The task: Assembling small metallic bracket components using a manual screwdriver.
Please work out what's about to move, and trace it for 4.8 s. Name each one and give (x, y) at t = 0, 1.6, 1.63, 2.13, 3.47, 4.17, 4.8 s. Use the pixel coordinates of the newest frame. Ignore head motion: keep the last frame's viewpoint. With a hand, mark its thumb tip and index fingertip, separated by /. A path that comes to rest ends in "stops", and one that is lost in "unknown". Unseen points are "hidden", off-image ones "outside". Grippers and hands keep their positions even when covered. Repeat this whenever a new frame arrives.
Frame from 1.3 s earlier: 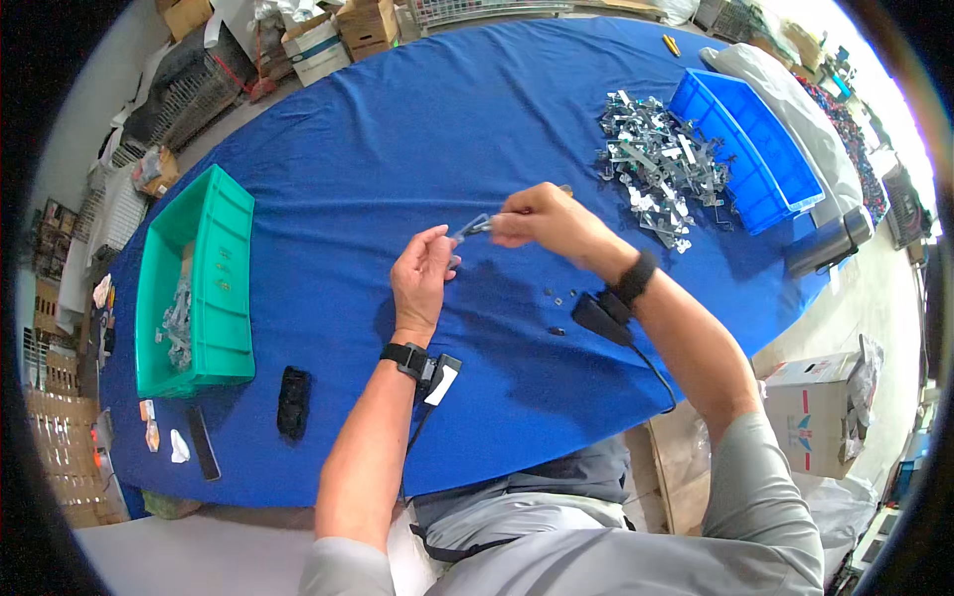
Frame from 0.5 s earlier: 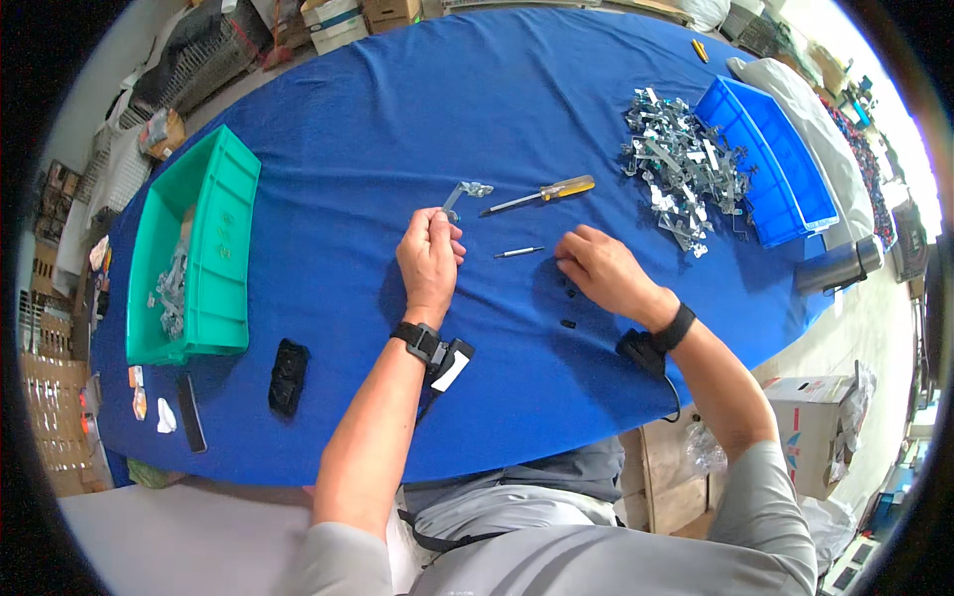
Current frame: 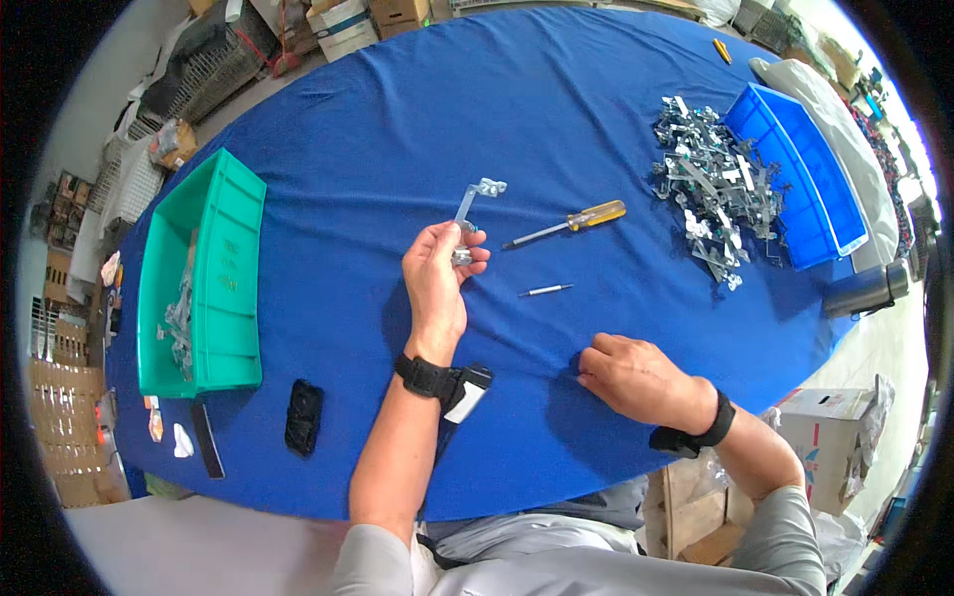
silver metal bracket: (467, 213) (470, 240) (469, 241) (468, 238) (486, 266) (491, 268) (493, 275)
yellow-handled screwdriver: (568, 225) (547, 211) (545, 210) (544, 210) (542, 219) stops
left hand: (453, 226)/(463, 226) (468, 232)/(463, 210) (468, 233)/(462, 211) (469, 236)/(453, 204) (485, 249)/(483, 232) (504, 251)/(479, 217) (502, 241)/(484, 225)
right hand: (588, 378)/(599, 373) (569, 227)/(565, 228) (569, 226)/(565, 228) (567, 227)/(563, 229) (566, 236)/(567, 230) stops

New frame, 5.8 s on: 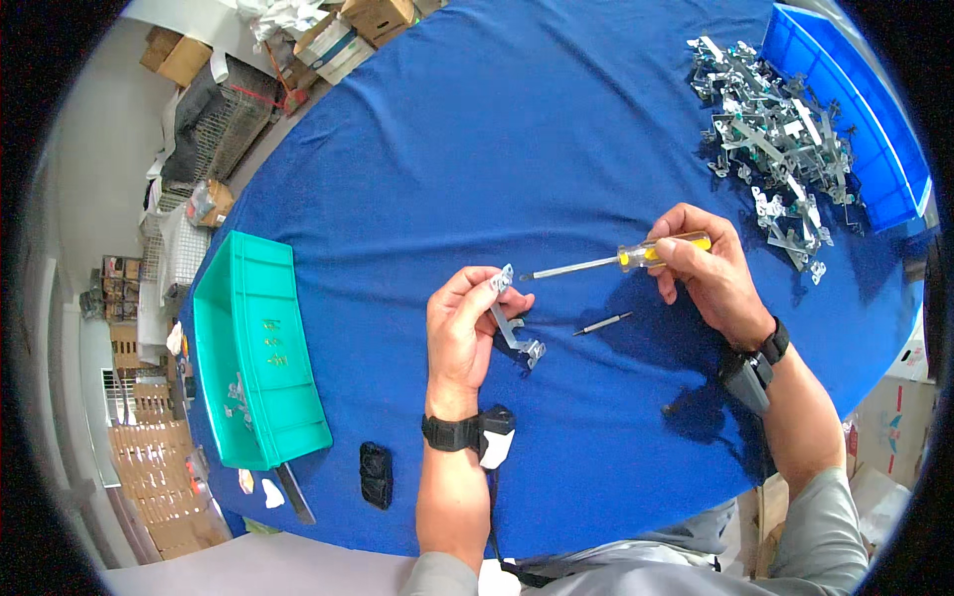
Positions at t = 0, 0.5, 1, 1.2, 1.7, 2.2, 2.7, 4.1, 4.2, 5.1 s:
silver metal bracket: (507, 322) (514, 331) (537, 345) (545, 343) (546, 331) (537, 333) (525, 324) (510, 337) (507, 336) (509, 327)
yellow-handled screwdriver: (617, 261) (618, 262) (619, 269) (617, 271) (614, 272) (614, 272) (611, 285) (618, 270) (621, 268) (613, 264)
left hand: (490, 281)/(504, 275) (500, 292)/(516, 290) (510, 304)/(527, 301) (517, 306)/(530, 301) (519, 295)/(526, 297) (514, 296)/(518, 295) (498, 286)/(510, 287) (505, 290)/(512, 289) (501, 290)/(507, 289) (499, 281)/(507, 282)
right hand: (663, 241)/(653, 243) (656, 245)/(650, 249) (653, 249)/(650, 254) (650, 252)/(647, 255) (647, 257)/(647, 261) (645, 259)/(647, 264) (639, 274)/(641, 274) (664, 241)/(658, 253) (667, 239)/(659, 254) (660, 242)/(651, 250)

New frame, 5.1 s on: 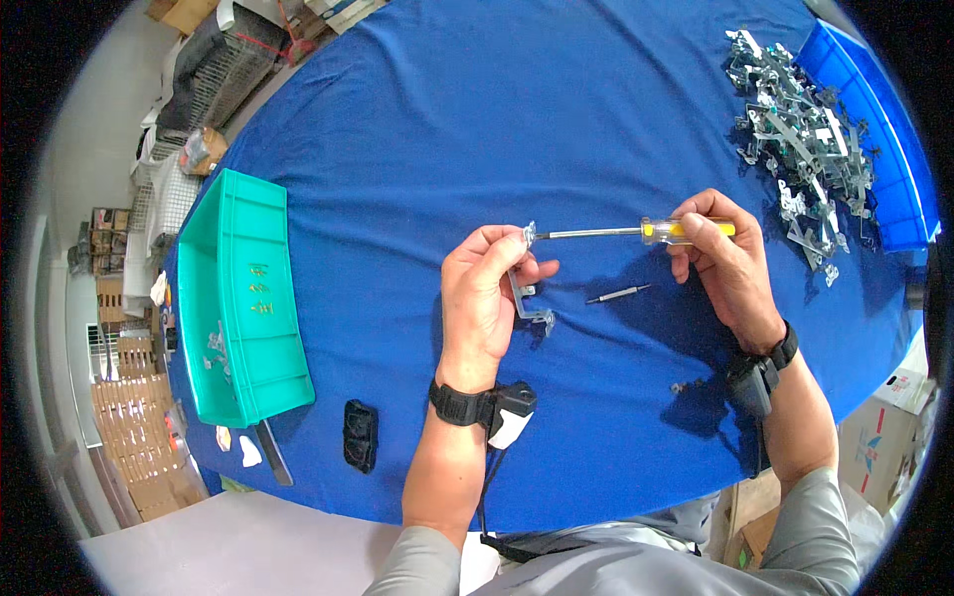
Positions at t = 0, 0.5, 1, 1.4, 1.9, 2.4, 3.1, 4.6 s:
right hand: (689, 214)/(678, 222) (673, 234)/(671, 237) (673, 233)/(674, 216) (679, 227)/(677, 219) (682, 224)/(675, 212) (681, 221)/(674, 196) (689, 211)/(671, 211) (690, 207)/(677, 194)

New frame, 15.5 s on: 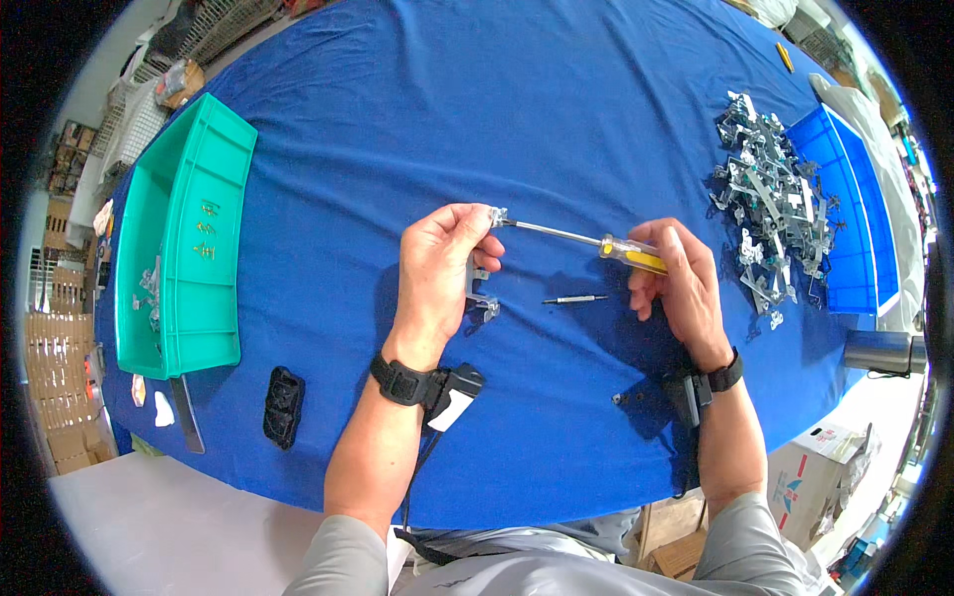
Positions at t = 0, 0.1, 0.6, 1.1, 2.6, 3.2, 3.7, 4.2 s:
right hand: (645, 251)/(633, 237) (649, 242)/(637, 226) (648, 234)/(639, 220) (647, 241)/(643, 219) (646, 250)/(638, 233) (655, 232)/(640, 219) (644, 240)/(639, 220) (639, 248)/(634, 226)

